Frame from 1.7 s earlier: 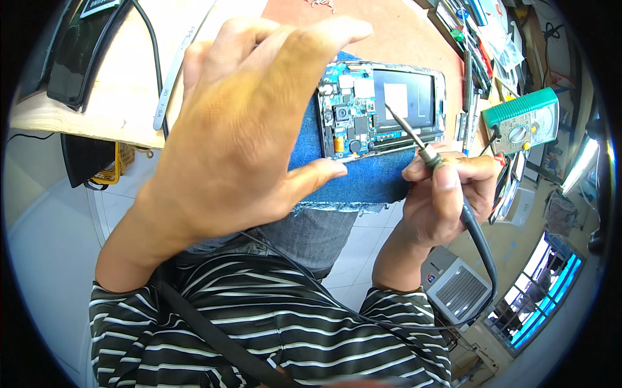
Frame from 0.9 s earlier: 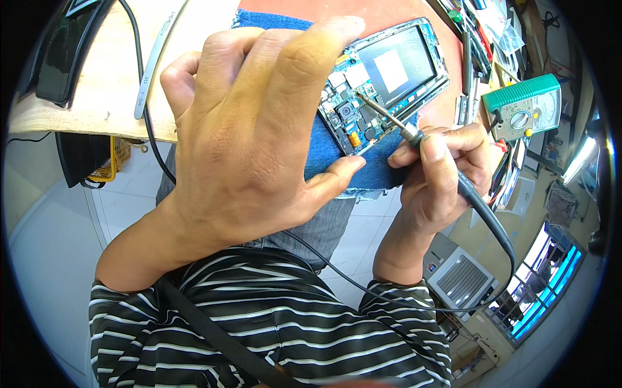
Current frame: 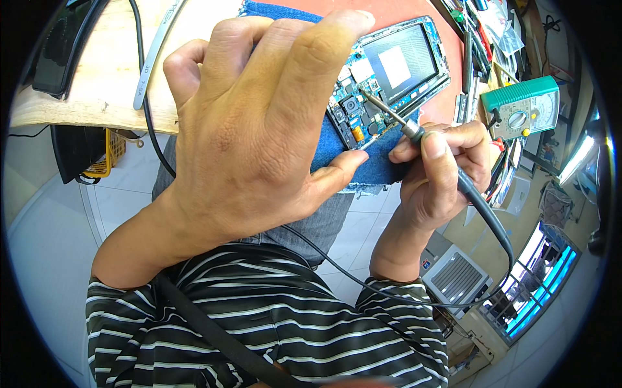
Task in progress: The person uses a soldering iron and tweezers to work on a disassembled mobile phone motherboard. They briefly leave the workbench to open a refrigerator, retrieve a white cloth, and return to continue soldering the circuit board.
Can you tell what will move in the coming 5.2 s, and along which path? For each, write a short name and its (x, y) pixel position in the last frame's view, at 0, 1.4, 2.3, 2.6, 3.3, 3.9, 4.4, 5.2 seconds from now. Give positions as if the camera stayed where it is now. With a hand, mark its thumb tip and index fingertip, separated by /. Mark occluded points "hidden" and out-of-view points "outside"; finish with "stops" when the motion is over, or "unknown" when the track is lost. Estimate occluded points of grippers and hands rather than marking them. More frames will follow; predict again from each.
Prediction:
disassembled mobile phone: (386, 81) (396, 77) (319, 3) (327, 11) (379, 68) stops
soldering iron: (437, 155) (451, 149) (433, 57) (432, 60) hidden hidden hidden hidden
metal tweezers: (154, 52) (154, 52) (154, 52) (154, 52) (154, 52) outside (80, 40) (57, 66)
left hand: (319, 146)/(379, 28) (345, 136)/(358, 15) (266, 30)/outside (278, 39)/outside (285, 285)/(291, 203) unknown
right hand: (432, 132)/(439, 137) (441, 110)/(441, 118) (398, 20)/(396, 31) (406, 23)/(403, 33) unknown

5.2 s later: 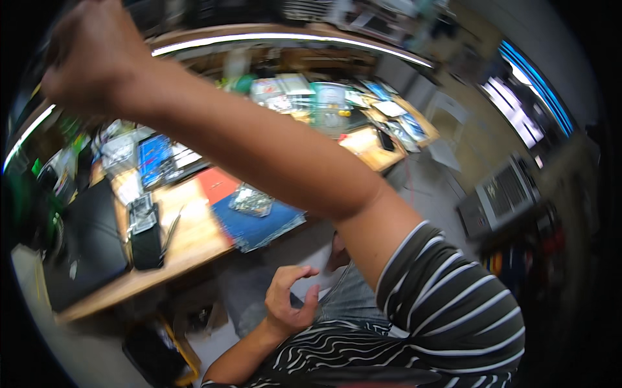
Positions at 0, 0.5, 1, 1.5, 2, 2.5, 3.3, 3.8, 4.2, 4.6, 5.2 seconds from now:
gray and white air cooler: (501, 198) (501, 198) (501, 198) (501, 198) (517, 179) (518, 182) (515, 185) (517, 183) (518, 183) (520, 182) (509, 197)
left hand: (317, 287)/(307, 269) (338, 275)/(339, 267) (463, 235)/(464, 229) (481, 190)/(480, 189) (501, 178)/(499, 178) (509, 171)/(506, 174) (504, 170)/(501, 173) (502, 160)/(498, 162) (505, 158)/(497, 158) (509, 173)/(504, 171) (478, 179)/(472, 195)
right hand: (62, 75)/(61, 71) (421, 145)/(422, 143) (491, 250)/(492, 254) (520, 185)/(524, 188) (521, 175)/(527, 178) (526, 187)/(524, 190) (518, 200)/(516, 200) (520, 203)/(518, 204) (518, 211)/(520, 211) (513, 236)/(512, 238) (461, 235)/(459, 236)

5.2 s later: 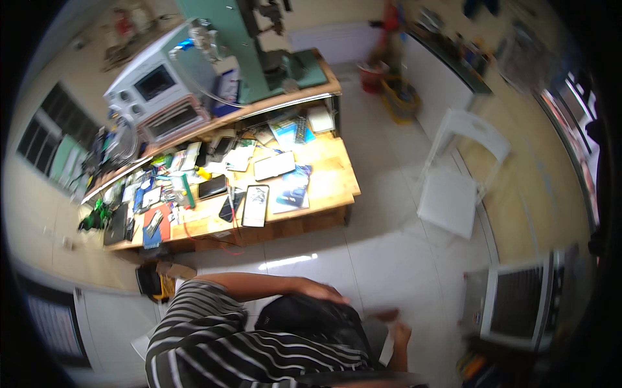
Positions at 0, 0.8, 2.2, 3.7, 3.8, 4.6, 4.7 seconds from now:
left hand: (347, 300)/(340, 308) (173, 311)/(182, 306) (148, 280)/(149, 277) (138, 248)/(136, 246) (140, 246)/(137, 242) (139, 270)/(139, 267) (133, 268)/(133, 265)
right hand: (395, 323)/(394, 323) (254, 305)/(255, 303) (158, 268)/(163, 270) unknown

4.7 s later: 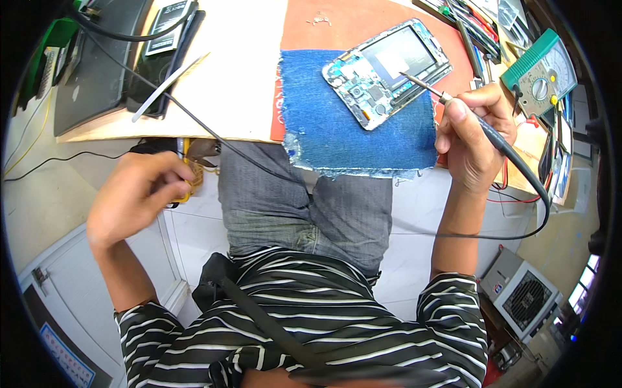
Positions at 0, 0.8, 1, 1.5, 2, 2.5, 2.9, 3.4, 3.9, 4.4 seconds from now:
disassembled mobile phone: (387, 74) (387, 74) (387, 74) (387, 74) (387, 74) (383, 86) (372, 84) (378, 85) stops
soldering iron: (478, 122) (460, 115) (457, 121) (449, 125) (447, 125) (450, 120) (440, 124) (436, 135) (431, 137) (428, 135)
metal tweezers: (168, 84) (267, 33) (270, 16) (215, 46) (220, 47) stops
left hand: (190, 179)/(191, 164) (249, 47)/(241, 33) (253, 25)/(250, 13) (257, 45)/(245, 25) (281, 74)/(254, 34) (342, 130)/(337, 58) (339, 134)/(320, 54) (328, 132)/(324, 51) stops
right hand: (450, 100)/(461, 98) (428, 103)/(445, 91) (426, 113)/(446, 100) (415, 114)/(444, 107) (411, 118)/(438, 103) (417, 117)/(445, 98) (412, 121)/(433, 108) (403, 128)/(417, 109) (398, 130)/(408, 118) (397, 130)/(409, 116)

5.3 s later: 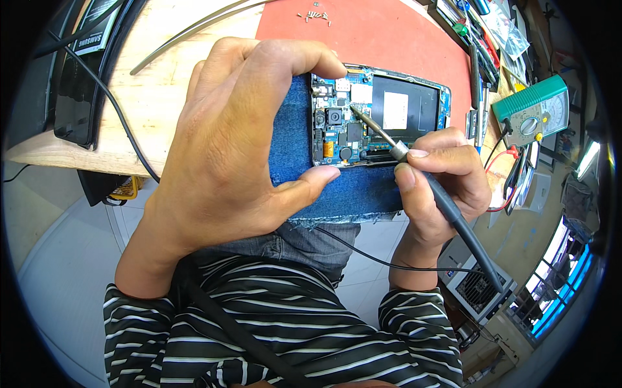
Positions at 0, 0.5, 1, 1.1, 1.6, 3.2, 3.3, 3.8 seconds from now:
disassembled mobile phone: (380, 114) (380, 115) (380, 114) (380, 115) (380, 115) (364, 121) stops
soldering iron: (428, 180) (427, 180) (427, 179) (427, 179) (427, 179) (452, 161) (450, 159) (444, 161)
left hand: (306, 165)/(329, 66) (305, 164)/(327, 65) (304, 163)/(326, 63) (304, 163)/(325, 64) (305, 164)/(327, 65) (333, 155)/(349, 77) (331, 154)/(347, 73) (326, 152)/(340, 69)
right hand: (391, 165)/(411, 157) (390, 166)/(409, 158) (390, 166)/(409, 158) (391, 167)/(411, 159) (391, 167)/(409, 159) (423, 147)/(430, 127) (417, 144)/(429, 126) (412, 149)/(425, 129)

